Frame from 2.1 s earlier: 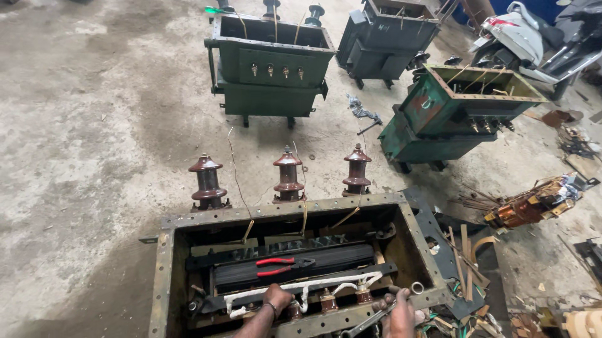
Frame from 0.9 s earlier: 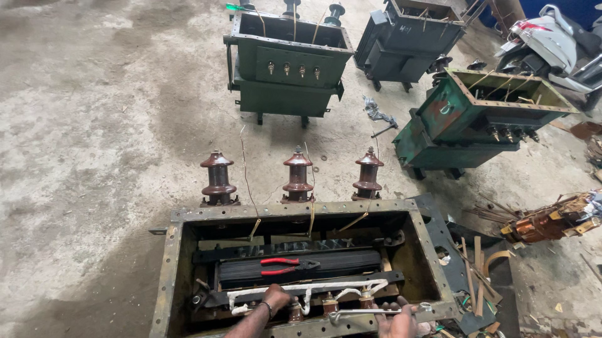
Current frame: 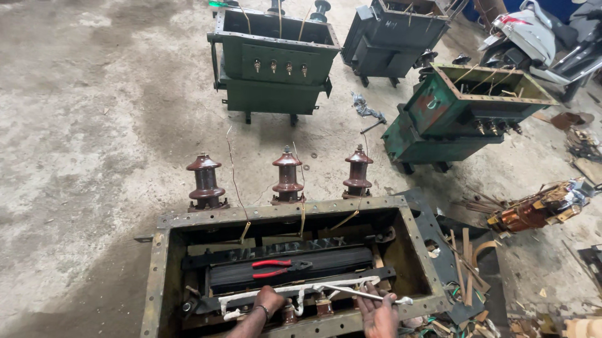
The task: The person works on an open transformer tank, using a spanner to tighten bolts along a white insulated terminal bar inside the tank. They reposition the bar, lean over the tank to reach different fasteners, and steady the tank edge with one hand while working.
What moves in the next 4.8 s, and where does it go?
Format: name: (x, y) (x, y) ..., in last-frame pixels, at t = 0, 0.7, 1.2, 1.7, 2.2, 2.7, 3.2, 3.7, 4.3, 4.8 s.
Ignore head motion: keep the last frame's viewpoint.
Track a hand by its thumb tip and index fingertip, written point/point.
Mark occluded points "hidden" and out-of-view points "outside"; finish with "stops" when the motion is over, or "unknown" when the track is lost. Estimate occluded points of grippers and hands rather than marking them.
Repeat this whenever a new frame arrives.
silver ring spanner: (362, 294) (351, 287) (354, 290) (324, 286) (314, 288) (309, 287) (307, 285) (314, 286) (320, 280) (321, 282)
left hand: (291, 301)/(276, 300) (291, 300)/(278, 299) (289, 301)/(283, 300) (291, 295)/(291, 288) (285, 300)/(282, 292) (286, 303)/(285, 294) (285, 303)/(289, 295) (289, 304)/(291, 294) (288, 294)/(297, 286) (289, 298)/(294, 293)
right hand: (394, 294)/(380, 291) (379, 280)/(368, 281) (381, 285)/(370, 284) (349, 275)/(340, 277) (337, 275)/(328, 276) (326, 271)/(321, 276) (319, 273)/(316, 273) (328, 273)/(333, 270) (341, 269)/(342, 263) (341, 269)/(343, 259)

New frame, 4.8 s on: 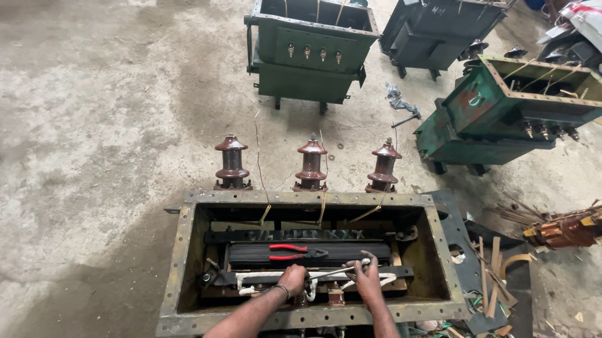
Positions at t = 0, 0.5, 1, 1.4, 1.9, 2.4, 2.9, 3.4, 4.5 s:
silver ring spanner: (337, 271) (314, 275) (329, 266) (335, 272) (314, 270) (329, 269) (333, 272) (301, 274) (320, 271)
right hand: (358, 261)/(361, 252) (316, 271)/(319, 264) (353, 257)/(351, 247) (361, 261)/(360, 254) (320, 259)/(327, 258) (351, 259)/(354, 252) (358, 257)/(362, 251) (302, 267)/(308, 260) (322, 266)/(325, 262)

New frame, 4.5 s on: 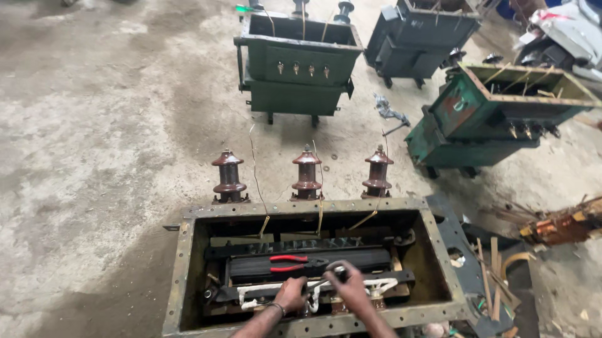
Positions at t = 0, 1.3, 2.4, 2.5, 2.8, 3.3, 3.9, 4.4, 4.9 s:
silver ring spanner: (322, 281) (308, 269) (312, 271) (317, 272) (316, 278) (321, 279) (333, 281) stops
left hand: (309, 294)/(306, 285) (275, 305)/(271, 302) (288, 288)/(282, 276) (296, 287)/(296, 279) (292, 283)/(290, 281) (297, 291)/(296, 285) (308, 293)/(303, 290) (310, 299)/(307, 304) (310, 297)/(301, 294)
right hand: (323, 274)/(326, 270) (306, 247)/(302, 264) (327, 244)/(314, 262) (333, 244)/(321, 258) (336, 255)/(317, 266) (340, 257)/(333, 262) (362, 262)/(362, 260) (358, 270)/(356, 273) (358, 267)/(355, 270)

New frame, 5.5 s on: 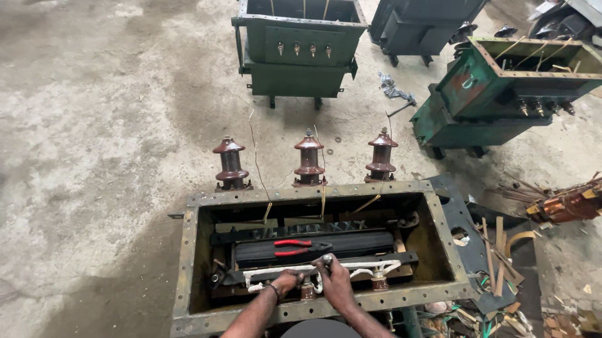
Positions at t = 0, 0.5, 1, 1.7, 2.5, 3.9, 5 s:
silver ring spanner: (314, 269) (332, 260) (336, 256) (332, 269) (343, 275) (308, 285) (332, 265)
left hand: (313, 270)/(314, 276) (311, 270)/(310, 270) (311, 267)/(301, 270) (311, 275)/(304, 272) (313, 280)/(309, 277) (310, 286)/(309, 286) (312, 269)/(306, 268)
right hand: (316, 261)/(317, 260) (350, 245)/(344, 247) (356, 237)/(356, 234) (348, 260)/(347, 260) (361, 267)/(363, 271) (319, 287)/(325, 292) (354, 260)/(350, 254)

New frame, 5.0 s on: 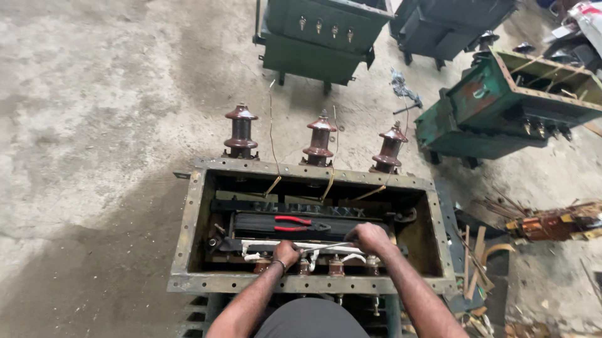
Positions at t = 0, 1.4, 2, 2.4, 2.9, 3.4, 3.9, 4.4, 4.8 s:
silver ring spanner: (327, 247) (292, 250) (307, 242) (329, 246) (330, 249) (330, 250) (319, 249) (318, 251) (272, 232)
left hand: (307, 248)/(300, 247) (301, 256)/(299, 254) (304, 252)/(297, 248) (304, 249)/(297, 251) (303, 251)/(295, 251) (306, 249)/(302, 246) (307, 250)/(297, 248) (305, 255)/(301, 252) (284, 239)/(281, 237)
right hand: (351, 245)/(347, 240) (293, 241)/(292, 238) (306, 222)/(312, 224) (357, 226)/(353, 230) (361, 232)/(354, 234) (362, 239)/(354, 242) (344, 235)/(336, 237) (335, 241)/(328, 248) (257, 223)/(262, 219)

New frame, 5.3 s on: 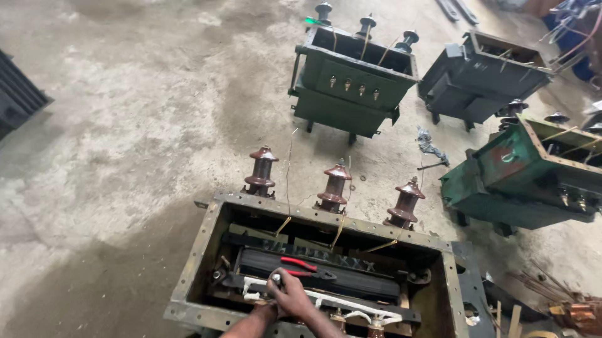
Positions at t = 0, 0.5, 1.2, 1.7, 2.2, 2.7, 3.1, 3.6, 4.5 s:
silver ring spanner: (277, 289) (322, 291) (342, 294) (342, 301) (336, 303) (286, 291) (279, 291) (290, 295) (286, 293)
left hand: (298, 300)/(297, 294) (309, 303)/(310, 298) (319, 315)/(310, 303) (319, 317)/(310, 300) (306, 322)/(309, 302) (304, 308)/(303, 296) (300, 304)/(300, 296) (309, 299)/(307, 295) (303, 305)/(306, 295)
right hand: (268, 282)/(271, 278) (335, 276)/(334, 273) (369, 277)/(367, 276) (373, 288)/(370, 289) (375, 290)/(360, 298) (266, 295)/(303, 277) (268, 301)/(287, 275) (431, 231)/(498, 206) (285, 289)/(287, 285)

